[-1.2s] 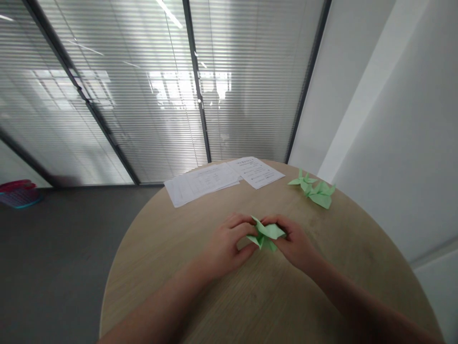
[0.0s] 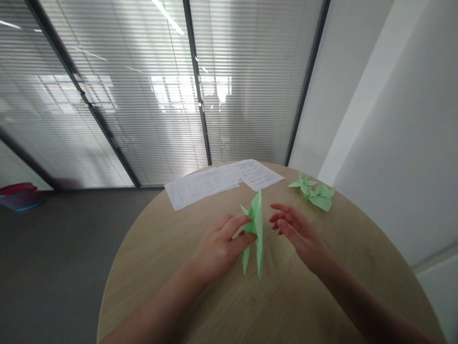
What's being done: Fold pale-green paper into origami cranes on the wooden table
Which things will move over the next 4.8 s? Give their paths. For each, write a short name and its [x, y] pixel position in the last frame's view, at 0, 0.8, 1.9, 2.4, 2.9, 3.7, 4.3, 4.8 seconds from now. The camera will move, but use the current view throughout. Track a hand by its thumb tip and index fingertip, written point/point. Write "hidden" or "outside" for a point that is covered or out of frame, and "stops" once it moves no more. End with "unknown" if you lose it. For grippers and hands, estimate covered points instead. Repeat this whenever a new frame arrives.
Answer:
pale-green origami paper: [254, 229] [262, 223] [253, 234] [248, 228] [248, 223] [251, 227] [254, 224] [253, 223]
left hand: [248, 236]/[254, 237] [253, 241]/[258, 224] [245, 229]/[248, 229] [238, 219]/[239, 220] [233, 214]/[232, 214] [235, 213]/[232, 215] [233, 212]/[232, 213] [230, 214]/[230, 214]
right hand: [276, 223]/[270, 209] [269, 233]/[276, 198] [265, 241]/[261, 214] [262, 230]/[266, 206] [271, 223]/[268, 209] [279, 219]/[273, 204] [283, 215]/[275, 204] [284, 214]/[277, 203]

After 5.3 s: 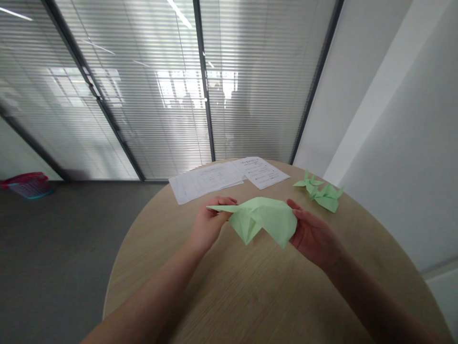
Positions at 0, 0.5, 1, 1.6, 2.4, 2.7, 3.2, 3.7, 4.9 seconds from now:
pale-green origami paper: [258, 218] [253, 219] [263, 233] [270, 230] [268, 225] [273, 218] [258, 202] [260, 201] [269, 222]
left hand: [235, 210]/[235, 209] [242, 216]/[242, 212] [246, 220]/[248, 216] [246, 223]/[247, 215] [246, 216]/[245, 210] [261, 225]/[261, 235] [263, 226]/[262, 236] [249, 216]/[247, 225] [251, 222]/[243, 212]
right hand: [292, 211]/[289, 202] [282, 224]/[281, 200] [293, 220]/[287, 220] [294, 211]/[294, 219] [298, 208]/[299, 221] [307, 208]/[308, 220] [285, 211]/[284, 214] [290, 211]/[291, 222] [278, 219]/[271, 219]

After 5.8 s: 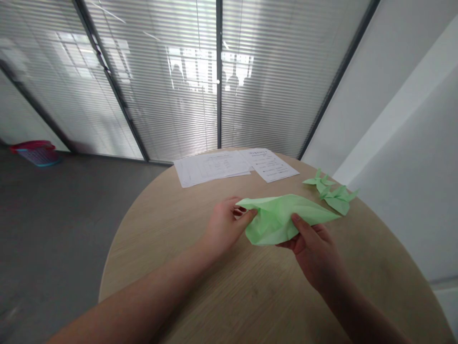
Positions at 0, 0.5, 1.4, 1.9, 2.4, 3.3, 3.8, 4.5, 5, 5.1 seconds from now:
pale-green origami paper: [279, 218] [280, 217] [268, 209] [273, 228] [261, 220] [259, 218] [252, 224] [261, 226] [256, 227] [255, 225]
left hand: [254, 210]/[254, 213] [247, 209]/[245, 215] [239, 202]/[235, 205] [239, 209]/[242, 211] [230, 202]/[228, 202] [242, 215]/[242, 215] [238, 228]/[251, 219] [254, 230]/[246, 208] [247, 226]/[238, 206] [242, 221]/[234, 202]
right hand: [291, 213]/[285, 211] [296, 210]/[292, 210] [292, 211]/[289, 211] [280, 214]/[273, 217] [280, 224]/[272, 209] [277, 222]/[270, 225] [260, 231]/[260, 214] [273, 220]/[277, 206] [262, 213]/[267, 200] [263, 213]/[269, 200]

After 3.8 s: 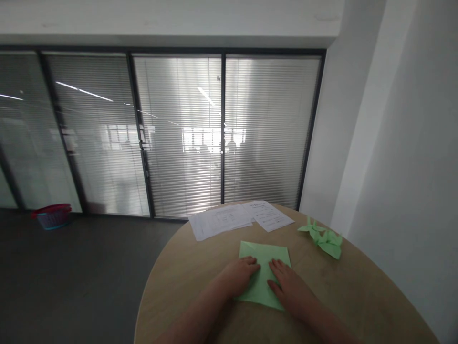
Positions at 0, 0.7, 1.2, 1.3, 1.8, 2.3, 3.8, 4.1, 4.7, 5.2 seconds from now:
pale-green origami paper: [263, 273] [272, 275] [268, 277] [266, 275] [267, 278] [260, 278] [250, 275] [252, 273] [210, 240] [202, 245]
left hand: [251, 277]/[262, 268] [265, 279]/[256, 257] [259, 275]/[249, 256] [254, 269]/[245, 252] [263, 267]/[256, 251] [256, 269]/[246, 251] [227, 270]/[219, 265] [232, 271]/[226, 256] [185, 236]/[188, 226] [219, 246]/[215, 233]
right hand: [271, 280]/[270, 264] [282, 269]/[284, 255] [271, 262]/[274, 249] [272, 262]/[276, 249] [272, 263]/[274, 251] [265, 271]/[267, 254] [268, 272]/[271, 257] [268, 270]/[272, 257] [272, 264]/[274, 249] [272, 267]/[273, 252]

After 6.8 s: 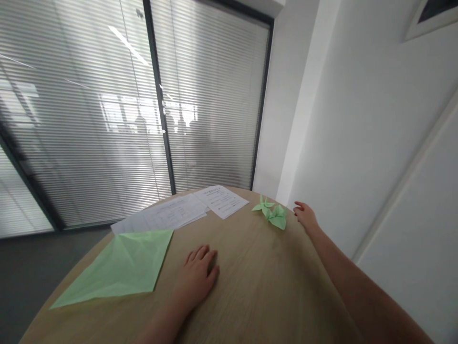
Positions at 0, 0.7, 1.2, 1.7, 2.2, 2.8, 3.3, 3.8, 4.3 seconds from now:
pale-green origami crane: [278, 219] [311, 206] [238, 255] [240, 301] [237, 311] [239, 311] [235, 315] [233, 298] [229, 305]
left hand: [215, 266]/[215, 253] [214, 266]/[215, 252] [207, 255]/[212, 253] [221, 279]/[224, 266] [221, 284]/[220, 288] [209, 300]/[220, 297] [213, 291]/[221, 288] [225, 276]/[225, 280] [220, 273]/[220, 276]
right hand: [291, 209]/[291, 202] [313, 207]/[312, 209] [242, 250]/[247, 256] [238, 285]/[238, 291] [235, 300]/[234, 302] [240, 301]/[236, 300] [235, 294]/[237, 299] [239, 284]/[244, 293] [236, 293]/[245, 301]

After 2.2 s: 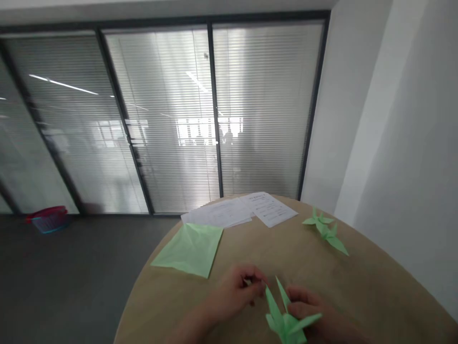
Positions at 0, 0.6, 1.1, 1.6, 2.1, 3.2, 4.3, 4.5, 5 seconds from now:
pale-green origami crane: [287, 324] [290, 325] [285, 326] [282, 308] [278, 314] [276, 278] [288, 280] [281, 277] [281, 278]
left hand: [269, 288]/[267, 292] [257, 299]/[268, 301] [261, 292]/[269, 291] [273, 281]/[272, 285] [268, 277]/[268, 279] [278, 282]/[268, 267] [286, 296]/[282, 294] [284, 292]/[281, 294] [279, 287]/[268, 278]
right hand: [285, 311]/[282, 314] [290, 315]/[285, 313] [284, 305]/[286, 311] [288, 295]/[294, 309] [285, 304]/[296, 318] [287, 287]/[291, 292] [286, 291]/[284, 287] [286, 290]/[280, 285] [283, 287]/[287, 285]

